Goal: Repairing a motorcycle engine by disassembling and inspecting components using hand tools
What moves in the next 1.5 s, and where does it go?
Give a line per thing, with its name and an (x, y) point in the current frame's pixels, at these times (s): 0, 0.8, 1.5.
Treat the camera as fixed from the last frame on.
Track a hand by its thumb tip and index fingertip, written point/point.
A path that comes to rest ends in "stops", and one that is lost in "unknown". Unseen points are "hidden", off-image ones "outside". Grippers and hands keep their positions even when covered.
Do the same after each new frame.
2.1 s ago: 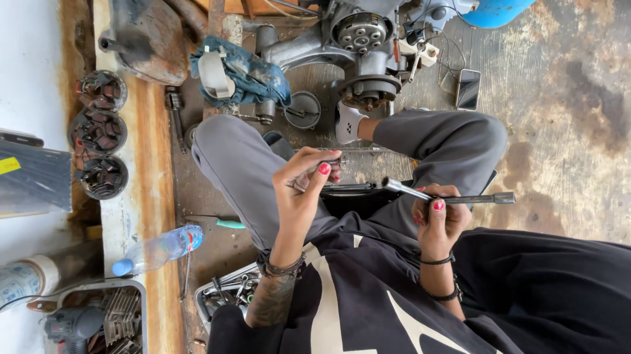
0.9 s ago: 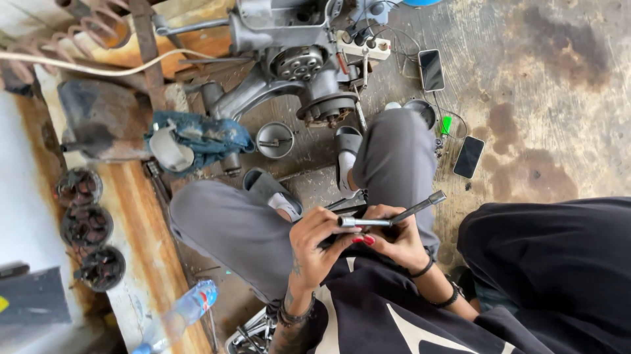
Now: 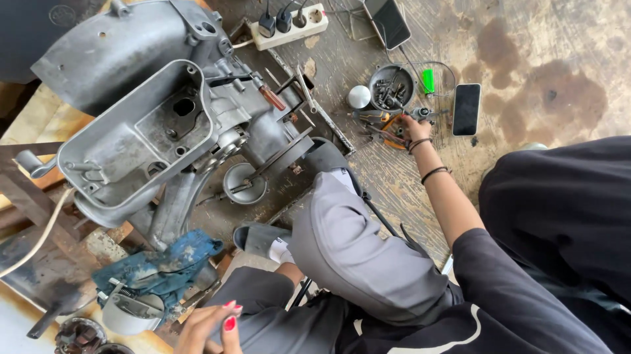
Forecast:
Y-shaped socket wrench: (398, 122) (379, 135) (372, 136)
small metal bolt: (237, 311) (246, 304) (250, 304)
left hand: (234, 317)/(231, 309) (243, 310)/(240, 301) (249, 314)/(244, 303)
right hand: (406, 116)/(409, 120) (381, 147)/(381, 146) (392, 143)/(391, 138)

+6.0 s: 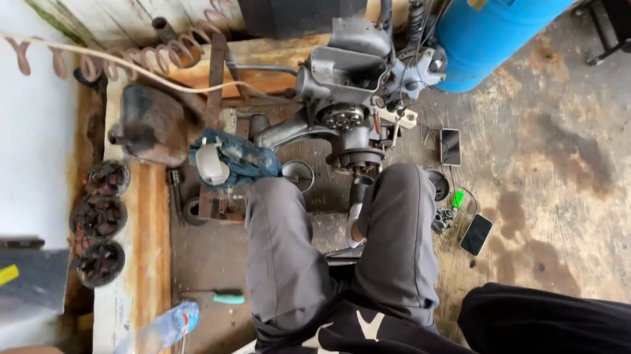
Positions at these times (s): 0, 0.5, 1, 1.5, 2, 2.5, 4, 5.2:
red-handled screwdriver: (377, 122) (377, 122) (377, 122) (377, 122) (377, 122) (380, 141) (320, 15) (290, 33)
blue rag: (242, 160) (242, 160) (221, 179) (246, 186) stops

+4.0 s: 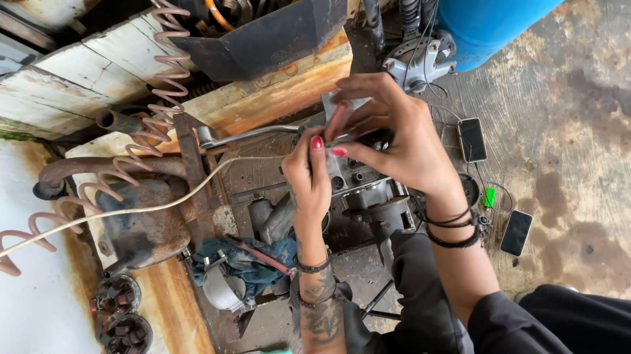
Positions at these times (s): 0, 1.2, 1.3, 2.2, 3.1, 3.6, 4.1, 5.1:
red-handled screwdriver: (335, 122) (269, 115) (268, 114) (274, 115) (266, 112) (268, 114) (270, 115) (406, 112)
left hand: (321, 138)/(333, 129) (268, 135)/(287, 127) (267, 134)/(286, 127) (269, 134)/(287, 128) (264, 132)/(282, 126) (270, 137)/(272, 124) (268, 130)/(279, 122) (362, 145)/(356, 123)
right hand: (338, 147)/(342, 86) (379, 153)/(355, 148) (380, 158)/(353, 146) (378, 160)/(355, 143) (371, 151)/(366, 149) (443, 139)/(434, 138) (469, 193)/(471, 191) (376, 126)/(382, 100)

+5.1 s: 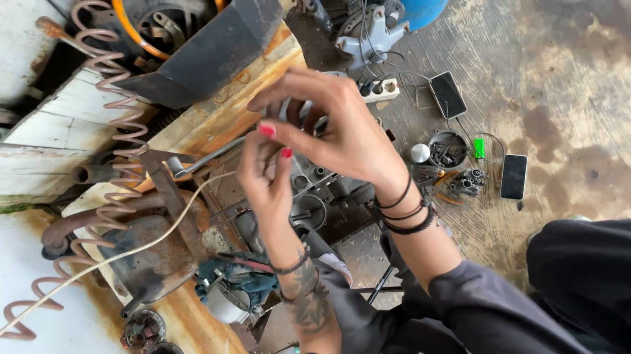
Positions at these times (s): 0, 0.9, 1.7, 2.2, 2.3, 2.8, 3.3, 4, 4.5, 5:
red-handled screwdriver: (273, 120) (299, 119) (299, 120) (300, 122) (300, 122) (301, 122) (298, 125) (301, 124) (301, 117) (303, 116)
left hand: (289, 148)/(277, 128) (297, 137)/(296, 122) (296, 134)/(295, 123) (297, 136)/(295, 124) (298, 137)/(296, 125) (298, 137)/(296, 124) (299, 139)/(295, 128) (297, 137)/(295, 126) (292, 138)/(294, 123) (288, 136)/(292, 120)
right hand: (265, 136)/(260, 111) (292, 128)/(292, 114) (296, 127)/(292, 113) (298, 128)/(293, 115) (299, 129)/(293, 116) (299, 132)/(298, 119) (298, 131)/(288, 116) (300, 131)/(295, 117) (302, 121)/(295, 107) (302, 120)/(295, 106)

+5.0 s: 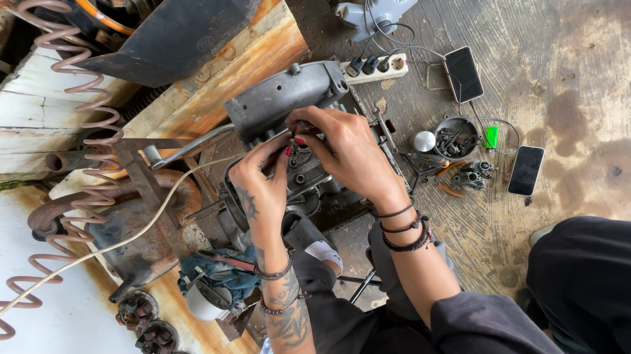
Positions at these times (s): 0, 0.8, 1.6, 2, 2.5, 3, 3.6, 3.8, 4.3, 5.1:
red-handled screwdriver: (301, 130) (299, 131) (293, 135) (305, 129) (389, 132) (373, 153) (371, 158) (373, 160) (371, 161) (364, 148)
left hand: (284, 149)/(289, 132) (284, 148)/(290, 134) (283, 148)/(289, 140) (287, 149)/(294, 137) (296, 147)/(295, 137) (300, 148)/(298, 139) (301, 147)/(297, 139) (300, 147)/(295, 139) (304, 148)/(299, 138) (306, 151)/(300, 140)
right hand: (298, 139)/(291, 121) (295, 142)/(287, 127) (288, 145)/(287, 132) (298, 137)/(296, 115) (403, 133)/(407, 138) (375, 157)/(382, 155) (378, 164)/(379, 159) (379, 167)/(382, 162) (378, 171)/(380, 164) (365, 154)/(370, 147)

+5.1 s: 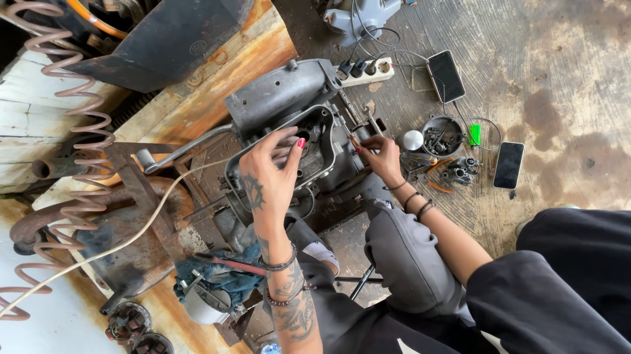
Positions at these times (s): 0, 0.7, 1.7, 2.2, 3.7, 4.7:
yellow and black screwdriver: (422, 158) (422, 158) (487, 139) (289, 90) (304, 96) (319, 90)
left hand: (301, 138)/(295, 129) (305, 142)/(301, 132) (283, 132)/(284, 120) (279, 128)/(274, 110) (299, 123)/(286, 93) (298, 124)/(282, 95)
right hand: (356, 148)/(361, 142) (430, 178)/(432, 174) (493, 127)/(500, 126) (289, 51)/(283, 55) (295, 71)/(302, 77) (309, 65)/(327, 48)

